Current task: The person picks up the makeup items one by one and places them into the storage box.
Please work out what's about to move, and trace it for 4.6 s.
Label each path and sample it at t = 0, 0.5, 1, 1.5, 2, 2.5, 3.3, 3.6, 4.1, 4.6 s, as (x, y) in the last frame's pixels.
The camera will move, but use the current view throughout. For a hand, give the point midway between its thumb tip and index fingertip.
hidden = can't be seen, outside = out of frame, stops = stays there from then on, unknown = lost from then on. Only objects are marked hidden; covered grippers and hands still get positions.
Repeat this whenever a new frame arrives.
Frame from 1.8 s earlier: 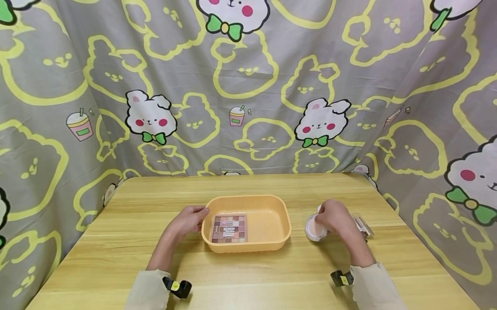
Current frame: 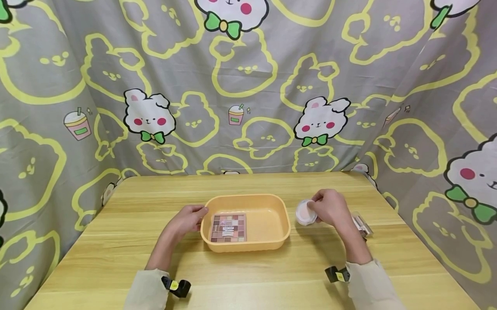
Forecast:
round clear blush compact: (307, 213) (303, 207) (287, 209) (271, 216) (263, 226) (259, 229) stops
right hand: (312, 205) (308, 199) (291, 200) (273, 209) (264, 218) (260, 223) (263, 226) stops

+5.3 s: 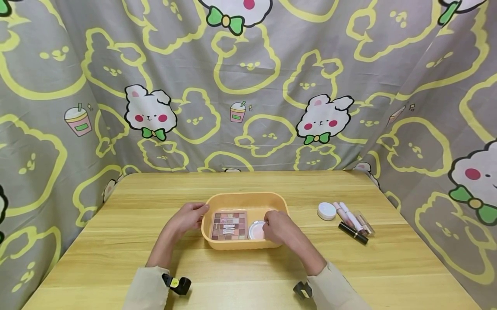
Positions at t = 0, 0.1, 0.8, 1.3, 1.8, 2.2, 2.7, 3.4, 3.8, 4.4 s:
right hand: (266, 228) (267, 229) (266, 229) (266, 230) (266, 229) (266, 226) (268, 211) (287, 196) (294, 192) (306, 188)

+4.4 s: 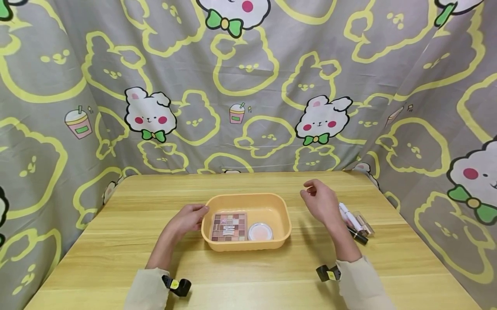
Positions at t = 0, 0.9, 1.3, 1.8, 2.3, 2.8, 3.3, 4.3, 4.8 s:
right hand: (305, 188) (318, 190) (320, 196) (322, 200) (322, 205) stops

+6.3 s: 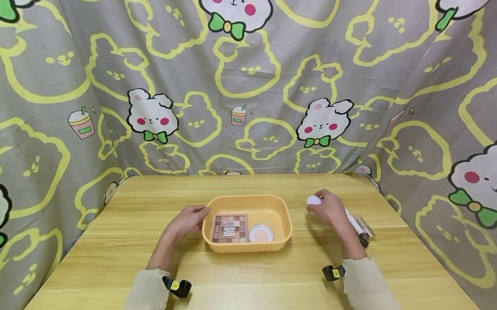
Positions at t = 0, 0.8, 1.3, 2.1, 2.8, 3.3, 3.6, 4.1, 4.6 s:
small white round jar: (315, 203) (304, 200) (295, 201) (282, 202) (268, 205) (265, 208) (262, 211) (259, 214) (259, 215)
right hand: (314, 203) (304, 199) (294, 200) (280, 202) (268, 208) (264, 211) (261, 215) (257, 218) (261, 217)

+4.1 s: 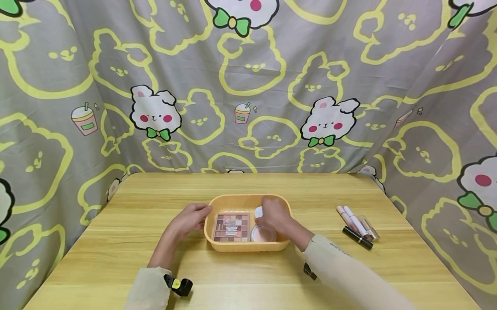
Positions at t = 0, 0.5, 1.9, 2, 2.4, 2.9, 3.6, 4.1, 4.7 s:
right hand: (259, 217) (264, 216) (257, 215) (257, 215) (256, 215) (257, 215) (260, 209) (272, 195) (298, 191)

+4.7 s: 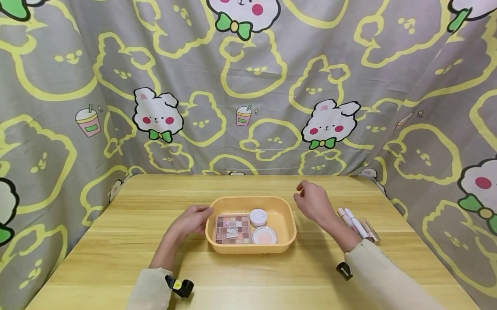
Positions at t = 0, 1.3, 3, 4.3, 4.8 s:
black makeup tube: (358, 240) (358, 240) (358, 240) (349, 237) (340, 230)
right hand: (298, 192) (339, 217) (347, 222) (344, 221) (340, 228)

